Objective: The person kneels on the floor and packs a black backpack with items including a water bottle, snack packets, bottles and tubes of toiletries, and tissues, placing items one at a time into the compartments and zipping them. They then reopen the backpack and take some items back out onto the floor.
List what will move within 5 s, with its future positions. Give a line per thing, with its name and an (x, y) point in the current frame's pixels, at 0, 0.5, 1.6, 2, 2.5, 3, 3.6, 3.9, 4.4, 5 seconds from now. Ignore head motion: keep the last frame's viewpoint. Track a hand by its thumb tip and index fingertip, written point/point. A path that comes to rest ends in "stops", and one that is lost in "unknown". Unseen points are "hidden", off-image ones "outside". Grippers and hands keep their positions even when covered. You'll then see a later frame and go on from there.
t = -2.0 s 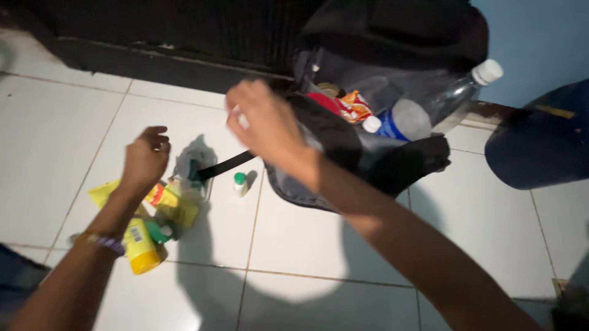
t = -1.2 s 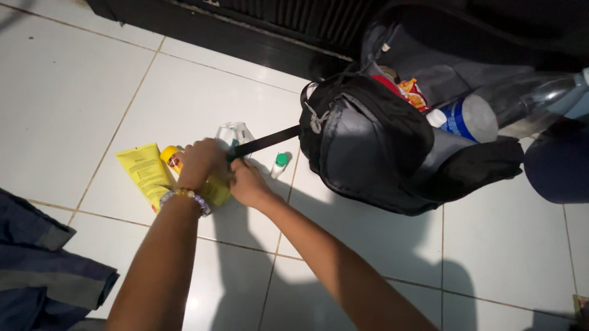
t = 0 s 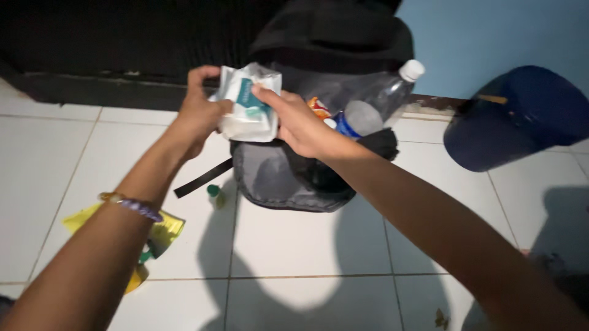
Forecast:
black backpack: (318, 106) (318, 106) (306, 125) (314, 115) (321, 113) (321, 115) (315, 110) (313, 110) (323, 109) (318, 109)
white and teal tissue pack: (248, 103) (324, 76) (318, 98) (313, 94) (321, 95) (321, 95) hidden hidden hidden hidden
left hand: (230, 105)/(218, 77) (312, 124)/(328, 80) (299, 117)/(295, 114) (266, 90)/(276, 84) (217, 129)/(228, 126) (254, 129)/(260, 128) (246, 113)/(249, 108) (233, 117)/(232, 113) (250, 59)/(253, 75) outside/(260, 23)
right hand: (258, 95)/(248, 98) (325, 90)/(319, 83) (313, 134)/(311, 126) (311, 132)/(311, 119) (295, 127)/(292, 124) (321, 171)/(322, 161) (332, 61)/(328, 49) (331, 65)/(321, 67) (336, 39)/(325, 40) (482, 55)/(475, 58)

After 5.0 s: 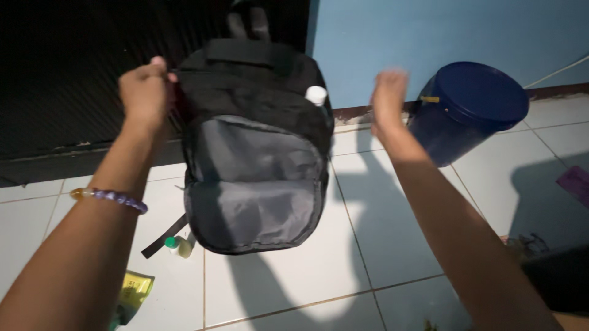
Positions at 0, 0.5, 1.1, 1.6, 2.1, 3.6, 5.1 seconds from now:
large yellow tube: hidden hidden hidden hidden hidden (76, 310) (225, 180)
left hand: (160, 56)/(174, 81) (163, 65)/(178, 89) (170, 80)/(183, 103) (184, 56)/(196, 78) (217, 41)/(222, 68) (121, 323)/(65, 306) (201, 171)/(213, 163)
right hand: (385, 69)/(382, 73) (320, 143)/(312, 147) (321, 127)/(322, 138) (293, 64)/(296, 83) (241, 45)/(249, 58) (105, 307)/(107, 288) (296, 172)/(294, 173)

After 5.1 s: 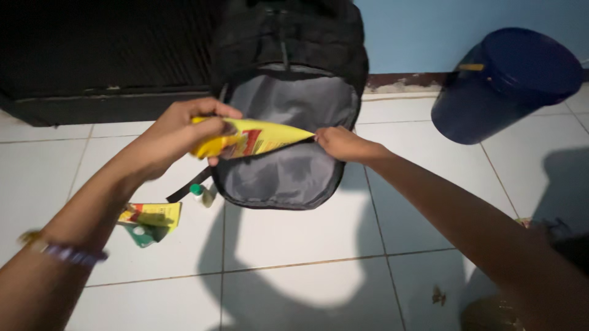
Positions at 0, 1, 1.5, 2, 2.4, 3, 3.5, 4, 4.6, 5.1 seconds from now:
large yellow tube: (250, 138) (314, 134) (322, 132) (329, 130) stops
green spouted pouch: (142, 235) (142, 235) (142, 235) (142, 235) (144, 232) (139, 219) (186, 161) (265, 127) (264, 142) (274, 142)
left hand: (229, 124)/(240, 119) (323, 139)/(308, 123) (314, 148)/(311, 138) (136, 190)/(156, 163) (128, 227)/(135, 222) (110, 208)/(115, 209) (154, 142)/(150, 122) (249, 156)/(242, 139) (269, 170)/(259, 154) (268, 177)/(261, 161)
right hand: (317, 137)/(315, 139) (319, 146)/(315, 117) (317, 144)/(315, 124) (243, 167)/(232, 146) (181, 223)/(164, 198) (157, 242)/(140, 197) (200, 163)/(206, 161) (278, 121)/(280, 117) (277, 150)/(270, 133) (276, 146)/(280, 144)

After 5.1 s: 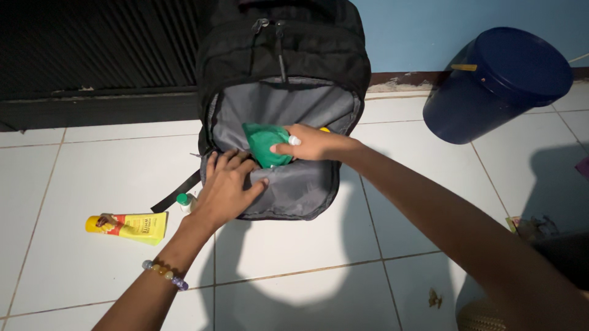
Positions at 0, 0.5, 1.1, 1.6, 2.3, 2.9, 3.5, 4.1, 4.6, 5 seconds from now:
small yellow tube with red label: (127, 225) (127, 225) (127, 225) (127, 225) (133, 228) (141, 224) (120, 161) (198, 111) (223, 129) (242, 138)
small white bottle with green cap: (186, 201) (186, 201) (186, 201) (186, 201) hidden hidden (180, 155) (278, 126) (267, 148) (264, 157)
left hand: (264, 184)/(256, 166) (251, 160)/(245, 127) (268, 163)/(245, 116) (217, 146)/(223, 122) (113, 215)/(73, 210) (127, 212)/(91, 206) (119, 159)/(72, 128) (203, 113)/(159, 80) (233, 141)/(223, 112) (251, 150)/(242, 119)
right hand: (272, 151)/(275, 148) (284, 141)/(292, 147) (284, 160)/(288, 153) (290, 148)/(294, 137) (178, 212)/(159, 201) (185, 208)/(174, 204) (190, 164)/(178, 136) (279, 131)/(283, 116) (267, 156)/(265, 146) (263, 165)/(263, 163)

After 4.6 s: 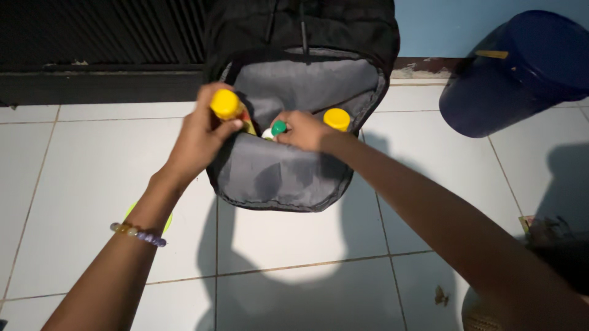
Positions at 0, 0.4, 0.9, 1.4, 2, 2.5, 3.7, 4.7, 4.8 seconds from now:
small yellow tube with red label: (232, 110) (250, 120) (244, 135) (246, 140) (250, 138) (248, 138) (254, 155) (241, 139) (241, 139)
green spouted pouch: hidden hidden hidden (266, 150) (278, 142) (283, 153) hidden hidden hidden
small white bottle with green cap: (275, 131) (271, 141) (276, 151) hidden hidden hidden (277, 169) (275, 149) (275, 147)
left hand: (241, 123)/(231, 91) (259, 133)/(252, 99) (244, 135)/(244, 127) (252, 153)/(250, 129) (266, 155)/(253, 130) (260, 145)/(253, 132) (261, 187)/(250, 143) (177, 141)/(181, 135) (173, 159)/(166, 147)
right hand: (275, 140)/(274, 129) (271, 150)/(270, 147) (288, 155)/(272, 156) (281, 156)/(278, 153) (296, 141)/(286, 134) (292, 158)/(274, 148) (288, 173)/(282, 162) (276, 154)/(272, 140) (277, 154)/(271, 141)

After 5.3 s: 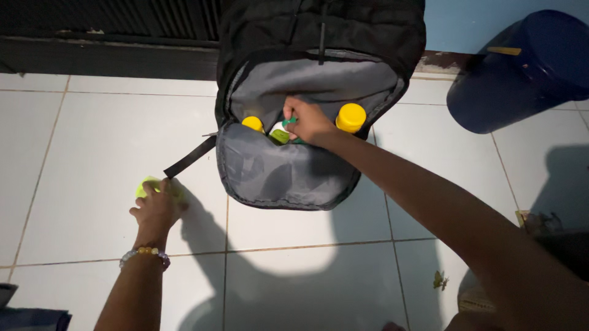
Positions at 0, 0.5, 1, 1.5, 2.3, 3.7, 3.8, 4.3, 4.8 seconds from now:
black backpack: (313, 92) (313, 92) (313, 92) (313, 92) (292, 84) (314, 70) (316, 68) (318, 69) (343, 75)
lime green comb: (153, 188) (152, 189) (174, 169) (274, 81) (351, 126) hidden hidden hidden hidden
left hand: (189, 207)/(166, 180) (178, 202)/(171, 184) (160, 211)/(150, 189) (186, 85)/(187, 69) (287, 114)/(296, 108) (200, 116)/(205, 125) (200, 108)/(205, 118) (200, 4)/(209, 26) (322, 15)/(305, 56)
right hand: (287, 127)/(290, 118) (284, 135)/(280, 128) (287, 134)/(285, 123) (315, 116)/(305, 115) (348, 146)/(350, 134) (329, 91)/(334, 66) (324, 91)/(323, 62) (340, 69)/(311, 44) (315, 57)/(315, 38)

